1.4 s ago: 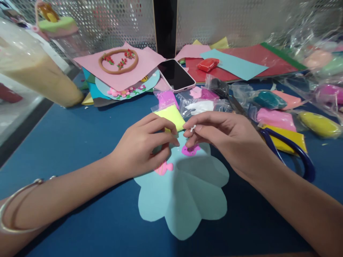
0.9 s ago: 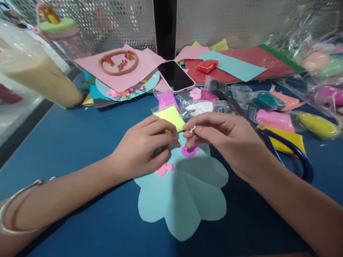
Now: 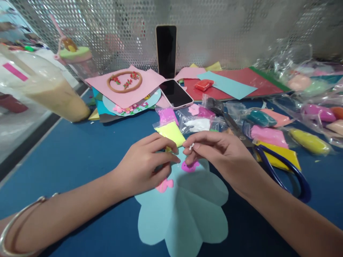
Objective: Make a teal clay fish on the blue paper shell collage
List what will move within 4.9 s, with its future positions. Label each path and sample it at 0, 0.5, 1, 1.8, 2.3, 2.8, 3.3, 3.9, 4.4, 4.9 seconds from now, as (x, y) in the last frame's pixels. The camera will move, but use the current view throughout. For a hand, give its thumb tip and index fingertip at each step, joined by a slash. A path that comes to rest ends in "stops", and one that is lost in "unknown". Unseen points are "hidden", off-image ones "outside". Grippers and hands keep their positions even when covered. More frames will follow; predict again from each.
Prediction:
bag of white clay: (198, 124) (198, 124) (198, 124) (196, 126) (199, 127) (190, 146) (186, 146) (195, 146) (189, 153) (194, 150)
left hand: (166, 158)/(181, 163) (167, 157)/(182, 162) (175, 154)/(181, 152) (164, 142)/(165, 143) (161, 144)/(166, 142) (164, 146)/(168, 144) (170, 148)/(170, 149) (177, 148)/(178, 148) (180, 154)/(189, 155) (183, 158)/(191, 153)
right hand: (192, 146)/(183, 148) (191, 144)/(184, 146) (190, 144)/(184, 143) (191, 135)/(189, 115) (191, 132)/(190, 112) (176, 155)/(176, 122) (177, 152)/(174, 126) (178, 154)/(181, 124) (176, 156)/(177, 135) (182, 154)/(182, 128)

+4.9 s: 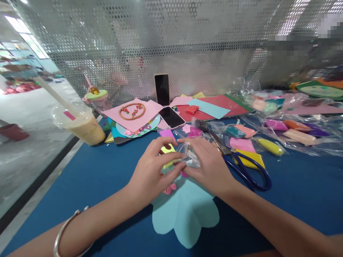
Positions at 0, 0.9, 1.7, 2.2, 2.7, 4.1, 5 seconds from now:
bag of white clay: (188, 156) (184, 163) (182, 167) (190, 119) (179, 116) stops
left hand: (181, 162)/(186, 158) (178, 158)/(178, 162) (175, 163)/(176, 170) (161, 215)/(168, 203) (167, 180)/(175, 170) (172, 156)/(166, 166) (175, 167)/(169, 179)
right hand: (181, 161)/(179, 143) (186, 155)/(188, 159) (183, 164)/(183, 167) (191, 107)/(189, 110) (227, 126)/(228, 124) (169, 166)/(177, 169) (170, 169)/(172, 171)

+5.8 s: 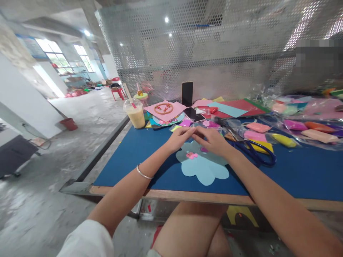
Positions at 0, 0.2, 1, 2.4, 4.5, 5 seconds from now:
bag of teal clay: hidden hidden hidden hidden (197, 120) (204, 129)
left hand: (199, 128)/(189, 140) (197, 127)/(190, 140) (194, 130)/(196, 127) (197, 134)/(195, 131) (184, 122)/(192, 116) (192, 127)/(199, 124)
right hand: (192, 137)/(194, 138) (193, 136)/(193, 139) (195, 129)/(195, 136) (195, 133)/(196, 137) (218, 117)/(231, 80) (198, 132)/(201, 130)

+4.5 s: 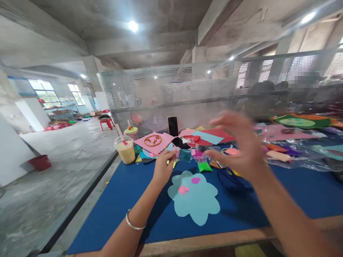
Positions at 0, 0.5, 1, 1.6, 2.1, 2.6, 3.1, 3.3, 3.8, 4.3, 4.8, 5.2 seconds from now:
bag of teal clay: (185, 154) (192, 162) (191, 162) (191, 161) (191, 161) (191, 164) (193, 159) (193, 159) (193, 160) (189, 161) (183, 161) (185, 167)
small lump of teal clay: hidden hidden hidden hidden hidden hidden hidden (161, 164) (168, 169) hidden hidden hidden
left hand: (174, 157)/(180, 151) (181, 162)/(187, 158) (183, 166)/(187, 158) (186, 164)/(186, 160) (183, 163)/(184, 164) (186, 172)/(187, 167) (159, 152)/(161, 148) (167, 164)/(166, 160) (173, 169)/(175, 167) (183, 168)/(181, 162) (181, 163)/(180, 159) (178, 162)/(181, 163)
right hand: (198, 156)/(200, 129) (187, 166)/(189, 163) (188, 164)/(187, 162) (187, 163)/(186, 161) (186, 163)/(187, 162) (187, 165)/(189, 165) (190, 160)/(190, 160) (191, 160)/(192, 158) (190, 161)/(190, 160) (186, 164)/(185, 161) (187, 161)/(181, 160) (185, 163)/(182, 167)

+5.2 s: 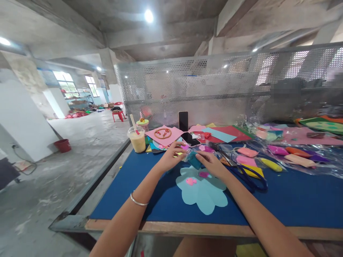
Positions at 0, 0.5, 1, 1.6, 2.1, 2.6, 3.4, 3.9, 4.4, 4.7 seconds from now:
bag of teal clay: (193, 159) (195, 157) (201, 154) (201, 157) (201, 156) (199, 154) (196, 160) (198, 160) (196, 160) (195, 162)
left hand: (187, 153)/(190, 155) (193, 158)/(192, 155) (172, 142)/(171, 141) (171, 175)/(169, 175) (164, 167)/(174, 164) (190, 157)/(194, 148) (191, 159)/(192, 158) (189, 158)/(190, 157) (189, 159)/(188, 159) (188, 157)/(186, 159)
right hand: (195, 155)/(191, 159) (194, 157)/(192, 159) (201, 152)/(198, 153) (200, 152)/(197, 152) (198, 153)/(195, 154) (197, 154)/(194, 154) (195, 155)/(193, 159) (197, 154)/(195, 156) (195, 156)/(194, 156) (194, 158)/(193, 157)

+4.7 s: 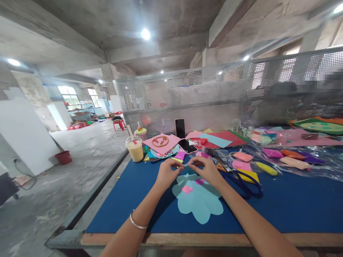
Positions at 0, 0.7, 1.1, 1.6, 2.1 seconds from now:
bag of teal clay: (189, 169) (189, 171) (190, 172) (221, 154) (221, 152)
left hand: (184, 165)/(182, 167) (185, 168)/(187, 168) (187, 169)/(187, 170) (169, 181)/(169, 174) (181, 164)/(184, 159)
right hand: (189, 165)/(189, 165) (188, 166)/(188, 167) (189, 166)/(189, 168) (221, 147)/(220, 142) (181, 160)/(180, 161)

